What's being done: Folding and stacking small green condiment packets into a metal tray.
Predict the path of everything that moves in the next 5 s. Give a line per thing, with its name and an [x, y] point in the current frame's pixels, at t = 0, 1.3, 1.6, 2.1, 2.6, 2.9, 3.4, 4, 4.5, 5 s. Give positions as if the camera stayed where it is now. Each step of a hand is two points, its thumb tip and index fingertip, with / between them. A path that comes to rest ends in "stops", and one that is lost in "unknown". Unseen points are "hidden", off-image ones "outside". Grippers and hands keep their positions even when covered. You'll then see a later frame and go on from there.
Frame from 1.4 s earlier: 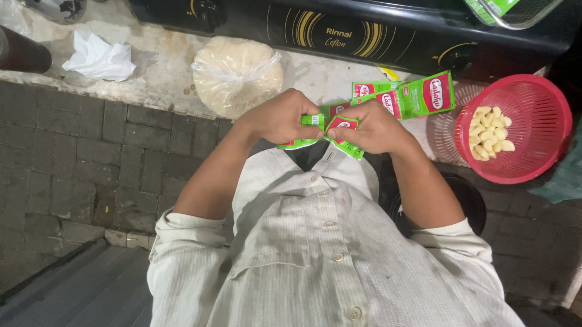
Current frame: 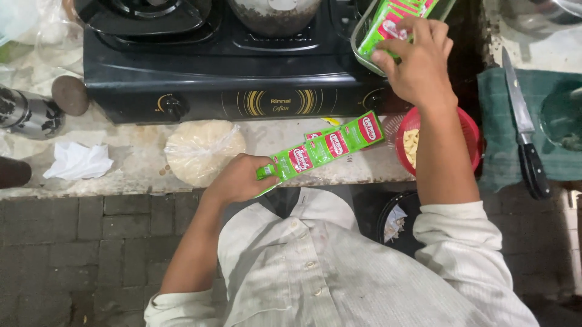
strip of green Ladaku packets: [320, 151] [329, 141] [323, 144] [326, 146] [323, 148] [323, 150] [327, 150] [300, 165] [318, 154] [318, 155]
green Ladaku packet: [384, 38] [380, 67] [380, 67] [380, 67] [380, 67] [380, 67] [380, 67] [380, 67] hidden hidden
green Ladaku packet: hidden hidden [304, 176] [308, 183] [306, 183] [304, 184] [305, 182] [318, 172] [349, 111] [381, 48]
left hand: [275, 179]/[273, 174] [295, 165]/[297, 163] [291, 171]/[295, 171] [290, 171]/[300, 172] [294, 186]/[292, 173] [289, 190]/[290, 183] [290, 189]/[289, 186] [282, 182]/[281, 177] [273, 173]/[267, 167] [274, 173]/[269, 167]
right hand: [373, 56]/[380, 48] [305, 172]/[298, 141] [306, 173]/[301, 168] [299, 172]/[295, 177] [301, 189]/[297, 176] [302, 187]/[292, 176] [298, 184]/[291, 174] [309, 172]/[306, 161] unknown

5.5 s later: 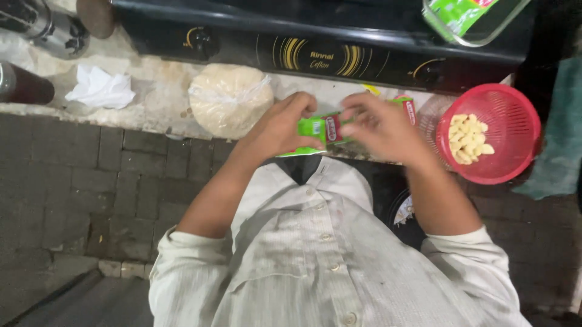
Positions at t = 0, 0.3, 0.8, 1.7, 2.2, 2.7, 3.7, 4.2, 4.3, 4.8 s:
metal mesh tray: [471, 24] [471, 24] [471, 24] [471, 24] [471, 24] [471, 24] [471, 24] [471, 24] [471, 24] outside
stack of green packets: [454, 24] [454, 24] [454, 24] [454, 24] [454, 24] [454, 24] [454, 24] [454, 24] [454, 24] outside
strip of green Ladaku packets: [341, 125] [334, 134] [327, 121] [305, 151] [304, 152] [302, 147] [326, 138] [322, 137] stops
green Ladaku packet: hidden hidden [343, 139] [336, 151] [332, 153] [332, 150] [484, 2] outside outside [464, 1]
left hand: [322, 149]/[312, 111] [319, 149]/[313, 125] [320, 134]/[326, 132] [316, 135]/[325, 135] [311, 151]/[314, 151] [312, 158]/[315, 145] [298, 144]/[298, 136] [296, 132]/[291, 121] [298, 126]/[292, 109] [346, 127]/[341, 95]
right hand: [349, 119]/[347, 103] [337, 128]/[335, 124] [335, 143]/[335, 118] [325, 143]/[322, 140] [326, 156]/[319, 144] [324, 151]/[321, 143] outside outside outside [504, 21]/outside

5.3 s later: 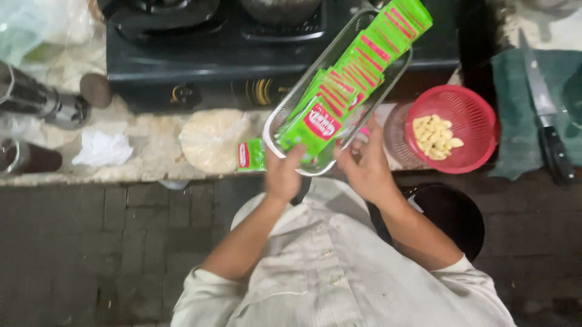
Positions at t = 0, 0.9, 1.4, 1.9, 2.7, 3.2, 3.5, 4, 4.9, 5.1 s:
metal mesh tray: [336, 93] [283, 231] [303, 224] stops
stack of green packets: [356, 73] [274, 254] [273, 237] [287, 232] [317, 205] [338, 194] [345, 187] [348, 181] [333, 198] [328, 199]
green Ladaku packet: [314, 129] [239, 258] [248, 240] hidden hidden [316, 213] [322, 213] [324, 212] hidden hidden
left hand: [300, 146]/[282, 124] [234, 266]/[205, 237] [261, 263]/[251, 220] [284, 257]/[272, 221] [320, 229]/[308, 195] [335, 223]/[320, 190] [335, 219]/[323, 188] [342, 216]/[325, 188] [330, 230]/[307, 204] [331, 227]/[303, 201]
right hand: [337, 153]/[361, 120] [294, 272]/[265, 237] [291, 251]/[272, 219] [312, 245]/[289, 215] [331, 222]/[309, 191] [352, 212]/[340, 181] [363, 199]/[351, 171] [354, 205]/[364, 168] [372, 218]/[348, 197] [356, 219]/[341, 194]

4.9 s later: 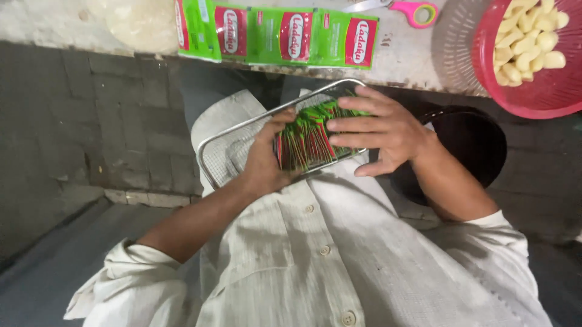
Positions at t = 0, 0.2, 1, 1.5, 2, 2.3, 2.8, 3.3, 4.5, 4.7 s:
metal mesh tray: [284, 136] [284, 136] [284, 136] [284, 136] [284, 136] [284, 136] [284, 136] [284, 136] [275, 148] [275, 151]
stack of green packets: [318, 134] [312, 135] [331, 129] [323, 130] [313, 136] [319, 136] [313, 128] [316, 129] [317, 133] [312, 139]
left hand: [309, 167]/[285, 129] [310, 166]/[277, 125] [310, 160]/[286, 123] [311, 168]/[274, 121] [309, 162]/[280, 120] [316, 172]/[280, 129] [298, 174]/[266, 120] [294, 166]/[264, 116] [273, 188]/[258, 141] [222, 175]/[196, 144]
right hand: [365, 173]/[342, 134] [344, 168]/[332, 131] [340, 155]/[377, 94] [337, 172]/[357, 100] [322, 161]/[312, 123] [329, 173]/[318, 124] [287, 212]/[266, 168] [325, 195]/[323, 167] [354, 159]/[363, 118] [389, 172]/[386, 139]

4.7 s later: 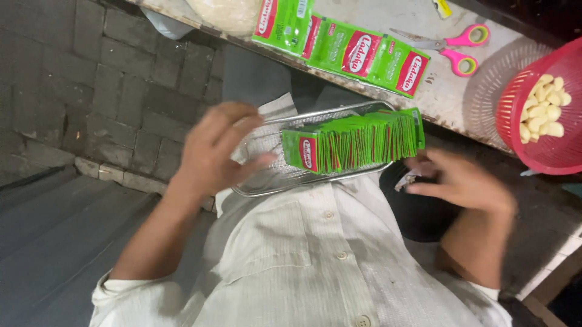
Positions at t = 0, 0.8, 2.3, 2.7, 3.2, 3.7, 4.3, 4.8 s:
strip of green Ladaku packets: [342, 49] [328, 29] [378, 53] [378, 55] [378, 54] [378, 56] [380, 47] [376, 37]
green Ladaku packet: hidden [254, 14] [324, 29] [325, 35] [326, 33] [323, 38] [302, 121] [296, 145]
left hand: [277, 157]/[264, 121] [247, 9]/outside [342, 35]/[334, 27] [349, 36]/[347, 36] [347, 32]/[341, 36] [344, 38]/[336, 35] [296, 117]/[313, 123] [299, 139]/[302, 126]
right hand: [410, 189]/[410, 160] [320, 35]/[321, 3] [355, 37]/[363, 17] [352, 37]/[361, 38] [355, 35]/[356, 32] [356, 40]/[356, 33] [405, 32]/[386, 13] [386, 31]/[366, 9]

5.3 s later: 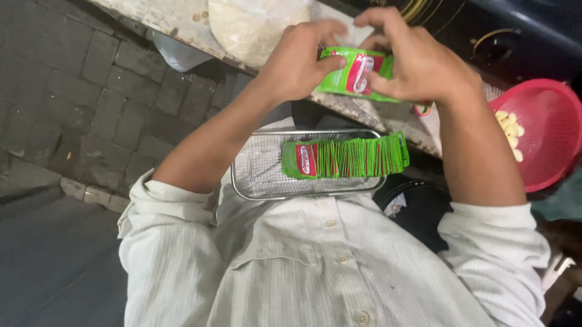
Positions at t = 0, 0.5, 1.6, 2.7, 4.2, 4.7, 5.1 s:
strip of green Ladaku packets: [359, 73] [365, 81] [367, 91] [373, 94] [352, 57] [357, 65] [363, 74]
green Ladaku packet: hidden hidden [340, 77] [338, 76] [295, 149] [288, 150] [288, 150]
left hand: [346, 62]/[346, 41] [351, 65]/[345, 68] [351, 83]/[352, 79] [353, 76]/[355, 73] [279, 137]/[274, 141] [335, 49]/[340, 46] [349, 70]/[355, 47]
right hand: [369, 80]/[361, 27] [366, 74]/[370, 73] [370, 83]/[366, 62] [376, 81]/[362, 71] [369, 48]/[364, 36] [366, 76]/[365, 25] [367, 73]/[386, 72]

